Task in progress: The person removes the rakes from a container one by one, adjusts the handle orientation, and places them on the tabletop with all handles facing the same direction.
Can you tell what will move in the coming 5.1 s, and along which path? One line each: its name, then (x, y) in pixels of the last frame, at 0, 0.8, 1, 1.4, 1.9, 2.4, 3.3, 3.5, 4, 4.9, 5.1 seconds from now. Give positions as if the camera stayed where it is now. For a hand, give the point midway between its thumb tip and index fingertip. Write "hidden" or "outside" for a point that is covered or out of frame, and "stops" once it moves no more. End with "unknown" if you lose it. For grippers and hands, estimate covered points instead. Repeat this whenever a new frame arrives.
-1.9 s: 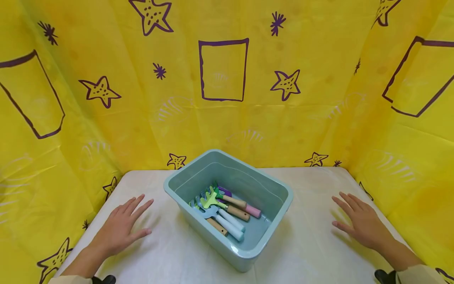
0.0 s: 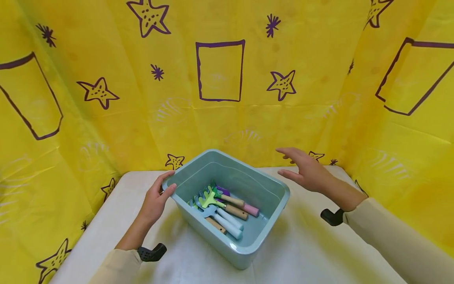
dark green rake with pale wooden handle: (226, 198) (226, 198) (226, 198) (226, 198) (226, 198) (226, 198) (226, 198) (226, 198) (220, 193) (219, 186) (215, 184)
right hand: (277, 163) (239, 158) (233, 158) (220, 164) (211, 177) (210, 185) (218, 203) (220, 206) (222, 202) (218, 196) (216, 192)

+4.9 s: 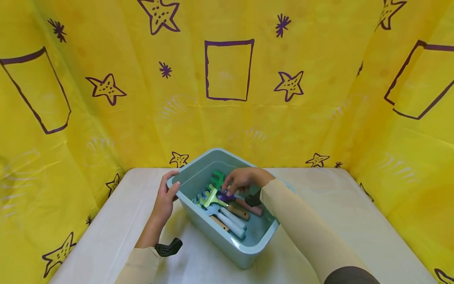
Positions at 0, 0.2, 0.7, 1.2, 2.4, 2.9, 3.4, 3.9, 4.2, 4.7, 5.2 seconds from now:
dark green rake with pale wooden handle: (226, 185) (223, 183) (219, 177) (225, 161) (292, 168) (299, 190) (298, 185) (296, 182) stops
right hand: (223, 195) (221, 191) (218, 185) (227, 172) (288, 177) (295, 198) (300, 196) (298, 193) (297, 192) (299, 187) (300, 161)

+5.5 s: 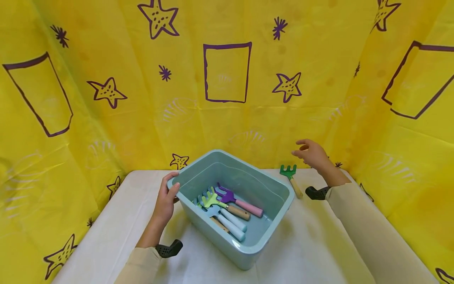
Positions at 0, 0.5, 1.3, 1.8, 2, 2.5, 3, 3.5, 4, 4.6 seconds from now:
right hand: (293, 148) (269, 137) (229, 155) (215, 172) (216, 180) (217, 199) (221, 211) (221, 212) (220, 214) (220, 205)

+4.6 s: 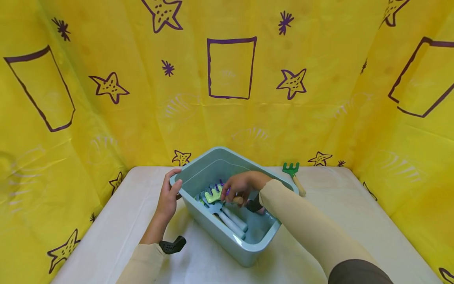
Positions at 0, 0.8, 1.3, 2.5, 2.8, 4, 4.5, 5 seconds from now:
lime green rake with brown wooden handle: (226, 198) (221, 183) (227, 167) (289, 166) (296, 175) (316, 189) (313, 187) (312, 186)
right hand: (222, 203) (219, 185) (227, 171) (289, 169) (300, 179) (319, 194) (317, 194) (318, 188)

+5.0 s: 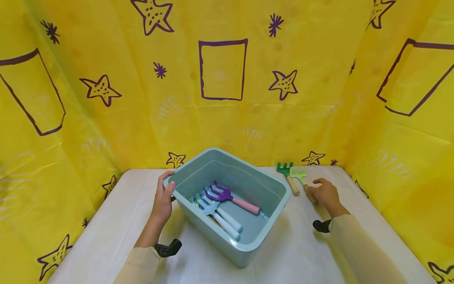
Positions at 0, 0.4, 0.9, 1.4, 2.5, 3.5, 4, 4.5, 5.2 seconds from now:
purple rake with pink handle: (234, 200) (234, 200) (234, 200) (234, 200) (234, 200) (234, 200) (234, 200) (226, 206) (221, 197)
right hand: (311, 187) (305, 167) (287, 140) (257, 133) (213, 156) (214, 198) (218, 208) (213, 206) (214, 200)

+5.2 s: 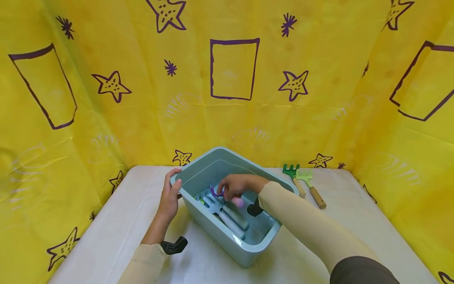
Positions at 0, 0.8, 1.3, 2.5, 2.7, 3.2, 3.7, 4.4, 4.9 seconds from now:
purple rake with pink handle: (228, 196) (233, 189) (233, 179) (278, 160) (287, 162) (308, 177) (324, 189) (333, 198) (334, 201)
right hand: (220, 199) (233, 193) (232, 182) (274, 162) (284, 164) (307, 177) (325, 191) (335, 200) (335, 204)

